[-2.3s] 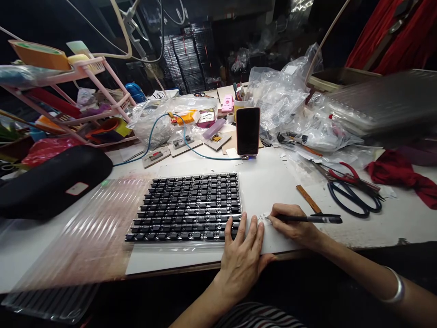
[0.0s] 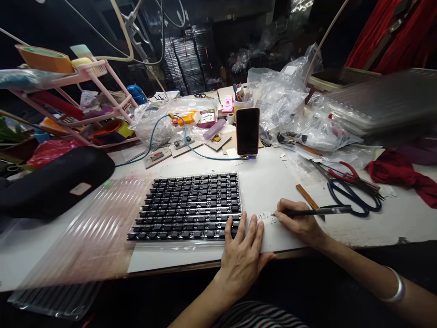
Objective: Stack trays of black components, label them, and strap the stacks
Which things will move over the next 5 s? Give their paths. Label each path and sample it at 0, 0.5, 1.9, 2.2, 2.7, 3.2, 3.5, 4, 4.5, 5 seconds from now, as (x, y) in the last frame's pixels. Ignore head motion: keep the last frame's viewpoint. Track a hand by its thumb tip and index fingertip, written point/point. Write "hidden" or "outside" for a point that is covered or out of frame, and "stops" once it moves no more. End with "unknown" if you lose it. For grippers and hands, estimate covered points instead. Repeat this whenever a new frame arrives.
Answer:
black pen: (312, 211) (310, 225) (312, 222) (310, 225) (311, 226) (312, 224) (311, 224) (321, 219) (322, 221) (300, 221)
right hand: (276, 211)/(283, 220) (270, 213)/(271, 210) (275, 219)/(281, 227) (274, 220)/(285, 229) (275, 219)/(286, 229) (276, 219)/(287, 229) (276, 220)/(286, 229) (279, 209)/(281, 211) (278, 213)/(281, 213) (265, 219)/(271, 226)

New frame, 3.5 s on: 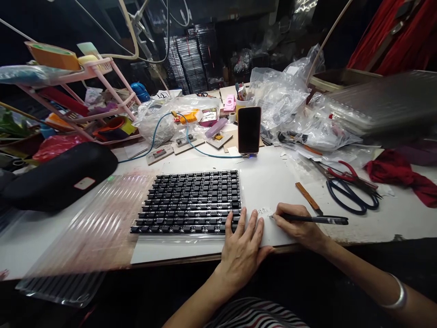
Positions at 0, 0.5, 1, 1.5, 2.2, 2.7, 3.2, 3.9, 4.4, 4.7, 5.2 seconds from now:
black pen: (309, 219) (319, 213) (321, 214) (300, 215) (300, 217) (300, 220) (303, 216) (303, 218) (288, 166) stops
right hand: (275, 215)/(285, 224) (279, 205)/(280, 207) (277, 208)/(280, 209) (265, 214)/(271, 221) (267, 215)/(273, 224) (266, 217)/(274, 225) (269, 214)/(276, 223) (270, 217)/(277, 225) (282, 181)/(285, 179) (265, 209)/(270, 211) (267, 209)/(272, 212)

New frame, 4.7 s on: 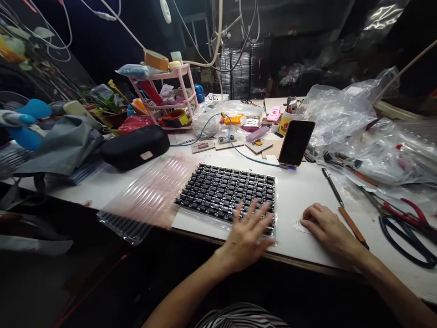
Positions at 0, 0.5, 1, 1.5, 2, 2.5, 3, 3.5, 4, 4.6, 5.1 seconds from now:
small white paper label: (300, 225) (300, 225) (281, 206) (279, 217) (283, 212) (261, 210) (258, 211) (260, 213) (264, 209) stops
clear ribbed plastic lid: (149, 194) (149, 194) (149, 194) (149, 194) (149, 194) (149, 194) (150, 194) (147, 186) (233, 194) stops
left hand: (269, 238)/(268, 214) (183, 198)/(181, 190) (224, 230)/(222, 208) (252, 244)/(252, 217) (239, 222)/(237, 200) unknown
right hand: (301, 219)/(304, 223) (303, 220)/(306, 225) (289, 225)/(283, 221) (293, 236)/(280, 218) (292, 211)/(292, 216) (271, 225)/(265, 206) (261, 239)/(258, 214) (267, 228)/(263, 206) (276, 198)/(280, 190) (278, 192)/(277, 181) (281, 199)/(272, 185)

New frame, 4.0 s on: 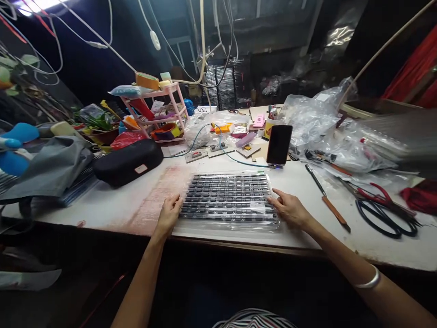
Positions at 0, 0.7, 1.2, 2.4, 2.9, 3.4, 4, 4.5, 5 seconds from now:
small white paper label: (257, 207) (257, 207) (256, 208) outside outside outside outside outside outside
tray of black components: (229, 199) (230, 200) (230, 201) outside outside outside outside outside outside
clear ribbed plastic lid: (229, 198) (230, 199) (230, 200) outside outside outside outside outside outside
left hand: (181, 198)/(180, 194) (190, 189)/(189, 183) (194, 191)/(191, 182) (333, 297)/(311, 262) outside outside outside outside outside
right hand: (267, 195)/(270, 188) (269, 190)/(267, 181) (272, 197)/(264, 185) outside outside outside outside outside outside

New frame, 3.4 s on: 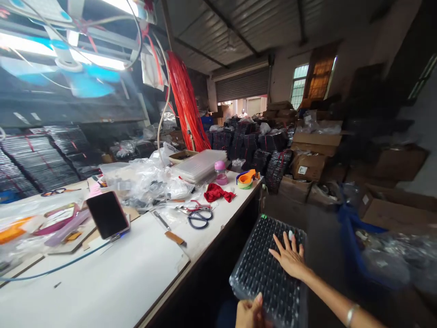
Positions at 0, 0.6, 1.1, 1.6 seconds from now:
stack of filled trays: (281, 259) (281, 259) (278, 266) (272, 303)
left hand: (263, 289)/(261, 315) (205, 271)/(213, 274) (243, 261)/(241, 257) (257, 245)/(253, 246)
right hand: (272, 247)/(275, 235) (268, 270)/(274, 251) (300, 240)/(301, 241) (299, 262)/(305, 264)

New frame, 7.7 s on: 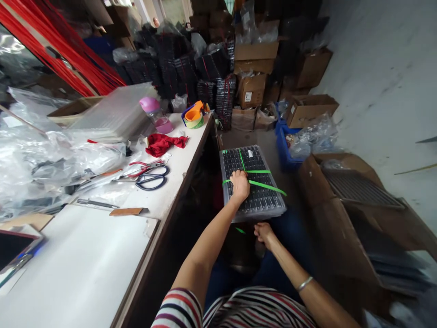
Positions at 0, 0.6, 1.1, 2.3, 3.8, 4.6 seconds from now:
green plastic strap: (251, 182) (248, 226) (254, 196) (256, 209) (252, 206) (258, 207)
left hand: (241, 179)/(245, 175) (252, 169)/(259, 160) (246, 205)/(247, 185) (254, 173)/(253, 171) (262, 203)/(256, 212) (264, 223)/(260, 225)
right hand: (252, 221)/(251, 223) (266, 229)/(257, 225) (267, 213)/(261, 214) (267, 242)/(257, 239) (246, 288)/(251, 299) (266, 199)/(263, 210)

